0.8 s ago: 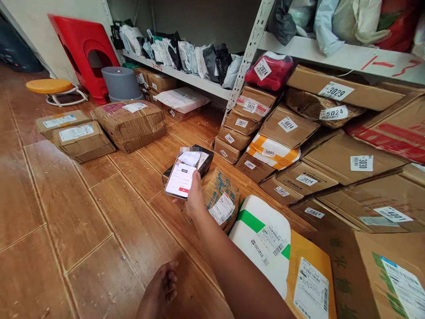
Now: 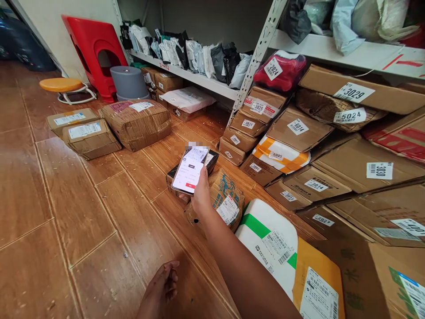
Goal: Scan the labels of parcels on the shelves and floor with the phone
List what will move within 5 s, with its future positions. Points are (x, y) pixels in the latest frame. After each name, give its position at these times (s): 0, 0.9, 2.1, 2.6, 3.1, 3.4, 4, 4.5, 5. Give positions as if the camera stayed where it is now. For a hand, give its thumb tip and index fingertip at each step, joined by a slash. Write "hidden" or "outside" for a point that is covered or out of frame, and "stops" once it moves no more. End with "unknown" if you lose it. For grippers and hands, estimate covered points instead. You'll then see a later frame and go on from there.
smartphone with lit screen: (191, 169) (196, 209) hidden hidden hidden (230, 281) (238, 297) (242, 312) outside
right hand: (202, 166)/(193, 164) (192, 232)/(199, 199) unknown

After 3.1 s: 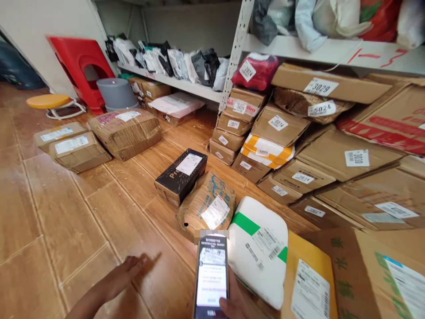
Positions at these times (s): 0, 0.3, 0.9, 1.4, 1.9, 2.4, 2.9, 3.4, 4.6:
smartphone with lit screen: hidden (216, 282) (222, 298) (226, 313) outside outside outside outside outside
left hand: (145, 256)/(147, 261) (146, 257)/(145, 261) (150, 272)/(143, 273) (136, 287)/(129, 258) (137, 295)/(131, 269) stops

